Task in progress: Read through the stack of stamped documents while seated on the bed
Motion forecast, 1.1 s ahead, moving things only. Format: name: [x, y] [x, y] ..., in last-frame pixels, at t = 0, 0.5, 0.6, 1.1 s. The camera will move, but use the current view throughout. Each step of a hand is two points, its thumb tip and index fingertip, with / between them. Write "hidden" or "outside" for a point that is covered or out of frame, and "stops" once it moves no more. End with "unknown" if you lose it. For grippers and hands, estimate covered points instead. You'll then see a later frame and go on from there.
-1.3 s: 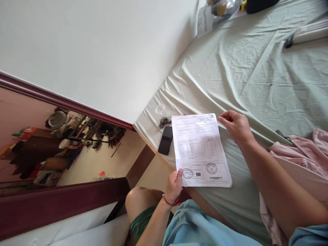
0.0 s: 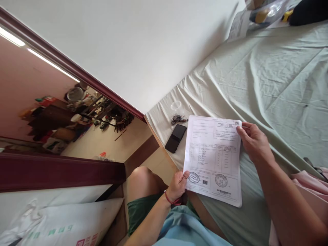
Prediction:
stack of stamped white documents: [213, 159] [202, 147] [202, 148] [206, 150]
left hand: [189, 171]/[194, 178] [186, 169]/[187, 182] [186, 168]/[187, 182] [189, 166]/[192, 172]
right hand: [236, 125]/[237, 125] [220, 138]/[222, 140] [219, 140]/[222, 141] [220, 143]/[218, 142]

